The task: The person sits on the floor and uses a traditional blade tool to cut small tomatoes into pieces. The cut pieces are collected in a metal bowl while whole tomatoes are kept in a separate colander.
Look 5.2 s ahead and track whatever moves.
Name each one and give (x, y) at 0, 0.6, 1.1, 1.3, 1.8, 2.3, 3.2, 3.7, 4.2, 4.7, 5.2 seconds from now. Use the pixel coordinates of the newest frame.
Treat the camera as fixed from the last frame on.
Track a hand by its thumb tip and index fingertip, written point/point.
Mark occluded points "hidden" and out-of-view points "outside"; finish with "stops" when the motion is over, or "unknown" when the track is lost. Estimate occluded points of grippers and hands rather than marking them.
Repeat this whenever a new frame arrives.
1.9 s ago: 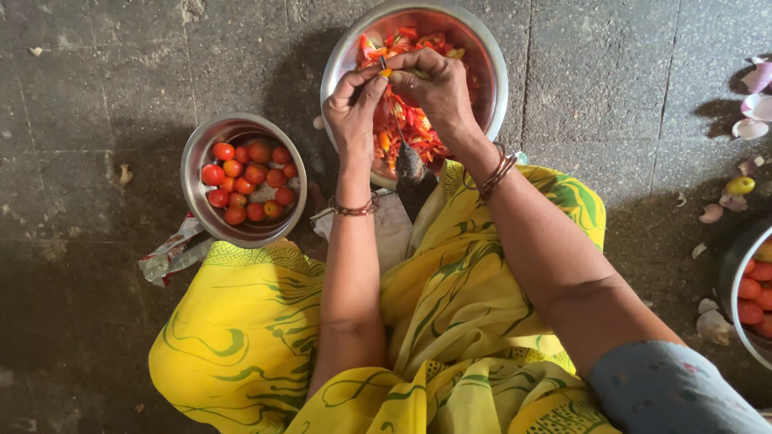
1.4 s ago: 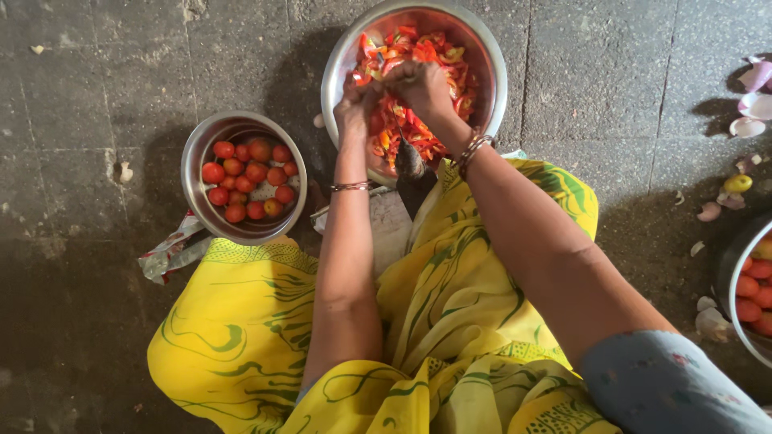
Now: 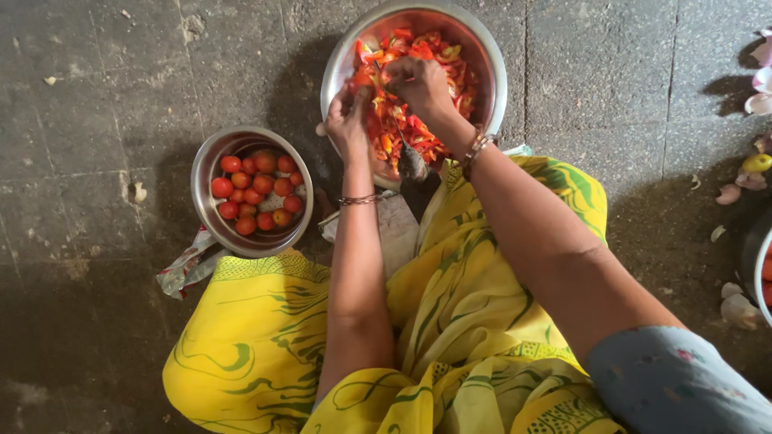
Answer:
red tomato: (362, 82) (364, 82) (378, 93) (368, 82) (379, 91) (373, 77) (374, 84) (372, 73) hidden hidden hidden
red tomato: hidden hidden hidden hidden hidden (378, 122) (377, 129) (367, 121) (371, 135) (372, 110) (375, 103)
left hand: (363, 91)/(351, 81) (369, 90)/(355, 76) (383, 103)/(367, 85) (372, 94)/(360, 76) (381, 107)/(368, 88) (371, 90)/(362, 75) (370, 94)/(365, 87) (371, 88)/(365, 77) (348, 92)/(347, 85) (338, 102)/(338, 75) (382, 121)/(359, 89)
right hand: (389, 81)/(386, 73) (385, 75)/(380, 69) (397, 90)/(390, 83) (389, 80)/(383, 70) (395, 90)/(390, 80) (387, 78)/(382, 69) (392, 85)/(387, 73) (381, 80)/(377, 70) (391, 78)/(384, 70) (380, 120)/(372, 83) (390, 108)/(383, 77)

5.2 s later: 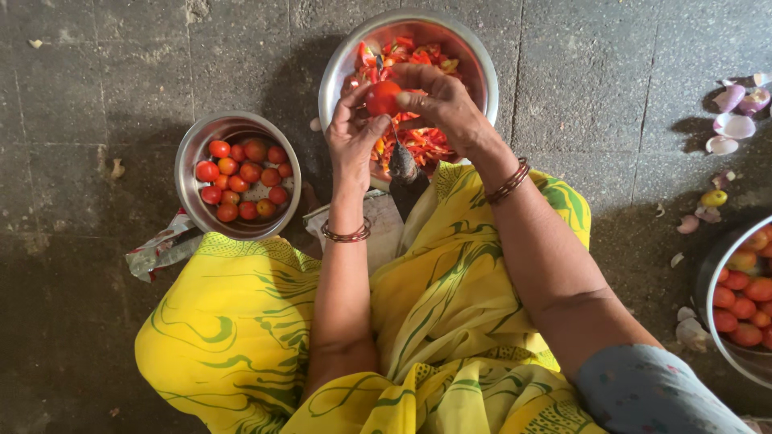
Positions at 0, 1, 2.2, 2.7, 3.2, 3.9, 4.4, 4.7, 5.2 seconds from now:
red tomato: (384, 98) (382, 95) (374, 78) (383, 86) (383, 101) (388, 92) (393, 82) (392, 87) (394, 66)
left hand: (388, 116)/(368, 83) (372, 91)/(366, 77) (378, 89)/(365, 68) (387, 101)/(376, 80) (382, 112)/(375, 96) (388, 104)/(382, 88) (386, 84)/(380, 72) (391, 100)/(386, 88) (393, 81)/(388, 69)
right hand: (399, 103)/(394, 74) (393, 78)/(392, 61) (395, 81)/(392, 75) (407, 89)/(403, 83) (406, 95)/(402, 87) (406, 91)/(401, 82) (399, 73)/(397, 73) (408, 91)/(404, 84) (407, 72)/(405, 66)

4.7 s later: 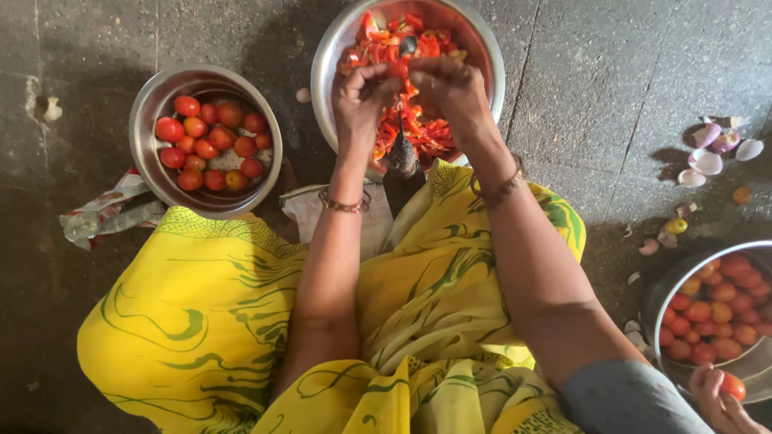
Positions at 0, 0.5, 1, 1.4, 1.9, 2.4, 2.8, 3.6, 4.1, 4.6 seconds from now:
red tomato: (399, 71) (406, 49) (410, 65) (415, 58) (434, 74) (399, 68) (394, 60) (393, 59) (400, 73) (386, 63)
left hand: (395, 84)/(390, 70) (402, 64)/(399, 51) (406, 75)/(401, 59) (409, 69)/(405, 53) (385, 74)/(375, 50) (398, 85)/(381, 55) (397, 78)/(382, 44) (395, 70)/(385, 50) (398, 86)/(389, 69) (383, 78)/(370, 59)
right hand: (418, 78)/(414, 70) (419, 58)/(417, 51) (420, 78)/(423, 67) (425, 64)/(424, 52) (445, 44)/(431, 42) (424, 68)/(420, 57) (419, 67)/(416, 56) (413, 63)/(410, 54) (422, 78)/(418, 67) (413, 67)/(408, 60)

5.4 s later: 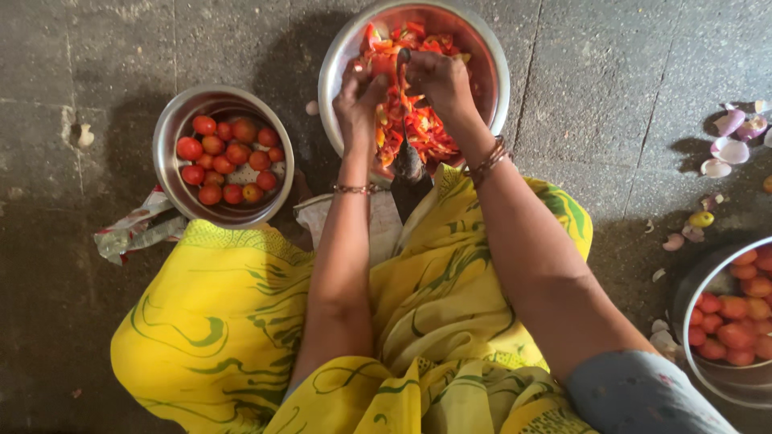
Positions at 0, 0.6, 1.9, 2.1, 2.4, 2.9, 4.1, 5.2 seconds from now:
red tomato: (386, 69) (393, 66) (396, 80) (404, 86) (400, 67) hidden hidden hidden
left hand: (384, 80)/(380, 69) (391, 82)/(386, 67) (382, 90)/(380, 77) (396, 96)/(390, 86) (393, 77)/(389, 66) (354, 105)/(346, 88) (415, 86)/(413, 86) (239, 153)/(231, 137)
right hand: (410, 69)/(405, 60) (408, 72)/(404, 59) (413, 76)/(409, 63) (412, 89)/(407, 78) (409, 73)/(404, 59) (421, 69)/(415, 60) (523, 86)/(528, 54) (567, 105)/(570, 91)

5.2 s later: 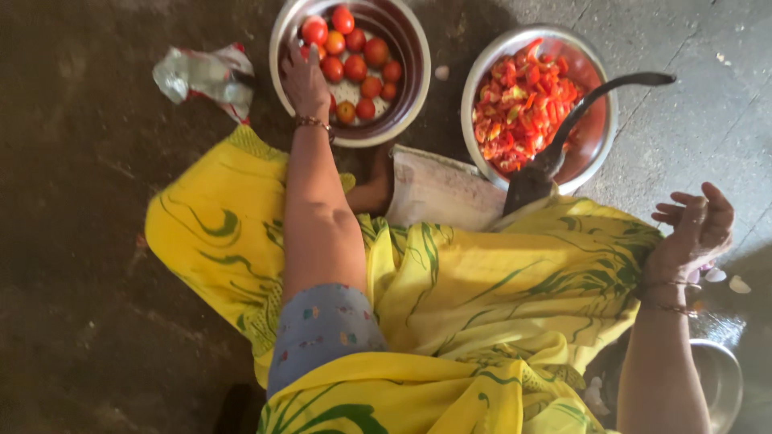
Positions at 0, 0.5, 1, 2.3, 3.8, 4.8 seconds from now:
orange tomato: hidden hidden hidden (660, 106) (545, 64) (585, 70)
left hand: (314, 68)/(315, 46) (337, 96)/(327, 80) (382, 76)/(369, 46) (610, 124)/(609, 98) (538, 69)/(530, 54) (578, 86)/(578, 52)
right hand: (698, 200)/(702, 189) (686, 193)/(685, 183) (680, 173)/(680, 162) (664, 128)/(683, 87) (572, 79)/(569, 62) (603, 86)/(600, 80)

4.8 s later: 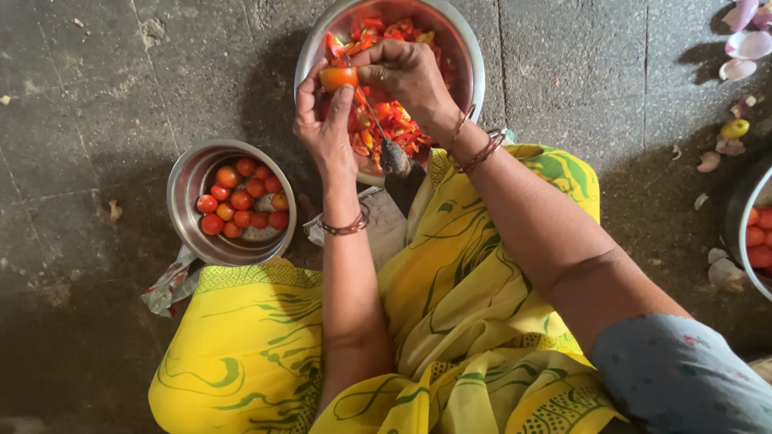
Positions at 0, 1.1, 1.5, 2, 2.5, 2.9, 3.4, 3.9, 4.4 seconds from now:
orange tomato: (339, 78) (340, 87) (344, 79) (352, 89) (341, 84) (349, 77) (354, 90) (346, 69) (355, 78)
left hand: (346, 93)/(324, 71) (347, 92)/(336, 81) (351, 90)/(336, 74) (356, 101)/(343, 85) (343, 95)/(334, 81) (352, 94)/(341, 75) (356, 104)/(344, 90) (344, 84)/(333, 69) (356, 95)/(345, 85)
right hand: (364, 73)/(359, 70) (370, 73)/(365, 68) (365, 76)/(359, 71) (368, 89)/(362, 84) (362, 78)/(357, 68) (366, 79)/(359, 71) (368, 90)/(363, 82) (356, 73)/(350, 65) (368, 83)/(361, 74)

